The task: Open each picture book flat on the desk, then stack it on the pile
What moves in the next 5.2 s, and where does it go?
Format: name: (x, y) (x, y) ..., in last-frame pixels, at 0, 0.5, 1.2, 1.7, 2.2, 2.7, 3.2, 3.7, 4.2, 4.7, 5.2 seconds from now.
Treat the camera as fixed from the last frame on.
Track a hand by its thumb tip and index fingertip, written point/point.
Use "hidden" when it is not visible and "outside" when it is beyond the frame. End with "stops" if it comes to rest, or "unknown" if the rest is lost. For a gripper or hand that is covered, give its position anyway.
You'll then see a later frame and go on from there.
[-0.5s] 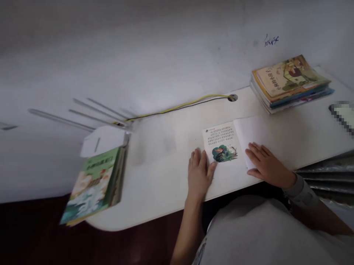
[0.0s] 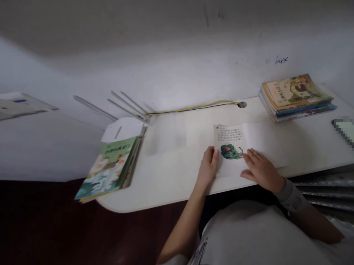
pink picture book: (246, 149) (247, 149) (257, 144) (248, 146) (247, 147) (249, 147) (255, 144) (251, 146) stops
left hand: (217, 150)/(221, 149) (263, 171)/(261, 153) (244, 146)/(249, 150) (215, 154)/(218, 158) (228, 169)/(225, 155) (221, 168)/(218, 152) (231, 172)/(221, 154) (232, 166)/(220, 152) (231, 165)/(219, 152) (223, 152)/(214, 140) (229, 138)/(225, 128)
right hand: (240, 175)/(242, 157) (285, 147)/(287, 132) (250, 178)/(251, 148) (249, 175)/(247, 153) (247, 172)/(243, 153) (230, 168)/(221, 162) (243, 164)/(235, 158) (235, 171)/(230, 162) (230, 136)/(230, 122) (230, 135)/(233, 126) (232, 136)/(235, 128)

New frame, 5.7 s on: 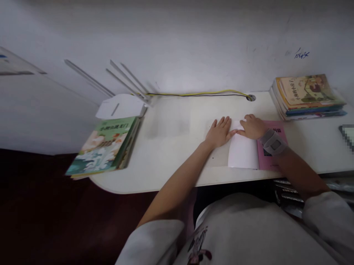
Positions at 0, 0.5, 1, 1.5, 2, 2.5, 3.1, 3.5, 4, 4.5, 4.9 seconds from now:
clear plastic book cover: (247, 145) (247, 144) (246, 146) (246, 146) (246, 146) (246, 146) (246, 146) (248, 146) (250, 144) (255, 142) (257, 143)
left hand: (236, 131)/(231, 120) (240, 136)/(234, 121) (248, 168)/(254, 155) (243, 169)/(249, 157) (250, 172)/(257, 161) (245, 171)/(251, 161) (251, 183)/(243, 158) (219, 160)/(205, 143) (209, 151)/(203, 141) (264, 160)/(262, 130) (271, 163)/(263, 137)
right hand: (237, 131)/(242, 125) (244, 133)/(245, 119) (248, 134)/(243, 122) (244, 141)/(241, 125) (244, 140)/(241, 123) (240, 144)/(238, 127) (240, 140)/(242, 123) (237, 155)/(240, 133) (237, 164)/(240, 141) (277, 148)/(258, 134) (282, 153)/(281, 142)

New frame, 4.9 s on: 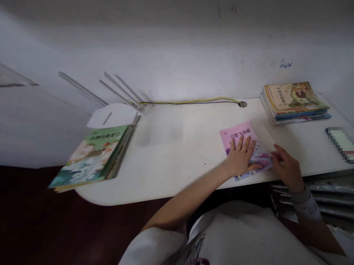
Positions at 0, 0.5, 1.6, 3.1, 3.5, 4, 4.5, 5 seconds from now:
pink picture book: (246, 149) (247, 156) (239, 140) stops
clear plastic book cover: (249, 148) (248, 153) (239, 136) stops
left hand: (262, 167)/(255, 142) (245, 142)/(239, 134) (215, 124)/(218, 124) (236, 137)/(232, 126) (237, 143)/(229, 129) (217, 134)/(211, 128) (218, 126)/(212, 112) (218, 128)/(218, 127)
right hand: (272, 156)/(272, 146) (274, 150)/(272, 140) (254, 122)/(250, 113) (241, 133)/(239, 124) (241, 140)/(242, 126) (242, 136)/(242, 126) (247, 130)/(246, 120) (253, 126)/(250, 124)

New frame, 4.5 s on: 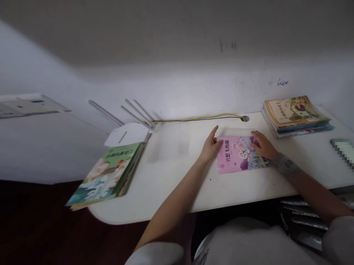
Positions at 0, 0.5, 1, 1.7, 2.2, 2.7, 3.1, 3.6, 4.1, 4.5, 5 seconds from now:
pink picture book: (242, 154) (242, 153) (241, 156) (242, 157) (242, 158) (242, 158) (246, 151) (291, 110) (288, 108) (294, 108) (294, 109)
clear plastic book cover: (242, 150) (242, 152) (241, 155) (242, 157) (242, 157) (243, 158) (247, 151) (292, 110) (289, 108) (295, 107) (293, 109)
left hand: (223, 141)/(217, 128) (223, 143)/(223, 141) (223, 142)/(221, 142) (234, 149)/(232, 141) (229, 139)/(226, 143) (222, 159)/(219, 166) (228, 159)/(228, 155) (275, 115)/(275, 117) (279, 116)/(274, 116) (259, 123)/(257, 117) (182, 144)/(177, 141)
right hand: (251, 143)/(249, 133) (256, 139)/(253, 137) (255, 137)/(254, 138) (251, 148)/(247, 142) (256, 148)/(253, 141) (256, 148)/(252, 141) (264, 143)/(260, 134) (313, 113)/(312, 109) (309, 111)/(306, 109) (287, 116)/(286, 108) (238, 149)/(237, 140)

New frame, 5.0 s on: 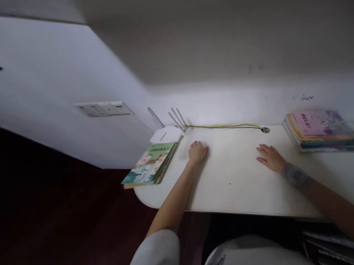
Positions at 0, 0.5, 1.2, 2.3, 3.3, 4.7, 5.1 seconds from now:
green picture book: (149, 163) (149, 163) (149, 163) (150, 168) (234, 165) (248, 164) (246, 165)
clear plastic book cover: (200, 144) (201, 144) (245, 160) (249, 166) stops
left hand: (207, 146)/(203, 144) (199, 143)/(200, 144) (220, 170)/(225, 164) (163, 172)/(162, 169) (221, 166)/(220, 160) (277, 183)/(281, 172) (276, 182)/(279, 174)
right hand: (258, 158)/(256, 149) (259, 157)/(258, 149) (287, 184)/(274, 171) (281, 186)/(281, 171) (276, 185)/(275, 174) (282, 183)/(281, 169) (282, 181)/(279, 169)

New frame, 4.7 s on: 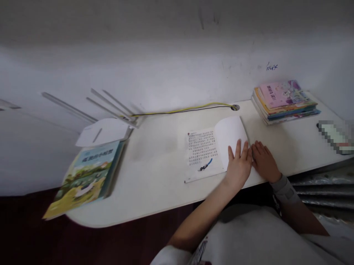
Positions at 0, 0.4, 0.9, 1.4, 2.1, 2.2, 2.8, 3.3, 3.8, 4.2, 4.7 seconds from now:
left hand: (248, 160)/(252, 149) (247, 160)/(250, 151) (244, 159)/(247, 149) (246, 163)/(248, 152) (245, 161)/(247, 152) (246, 163)/(248, 154) (243, 163)/(235, 148) (244, 150)/(239, 140) (243, 146)/(239, 133) (244, 146)/(240, 131) (245, 146)/(241, 131)
right hand: (253, 159)/(252, 146) (253, 157)/(250, 146) (254, 154)/(250, 145) (254, 154)/(252, 144) (255, 154)/(251, 147) (256, 153)/(252, 146) (252, 156)/(251, 146) (245, 148)/(242, 137) (244, 143)/(242, 135) (244, 143)/(244, 137) (242, 131)/(244, 132)

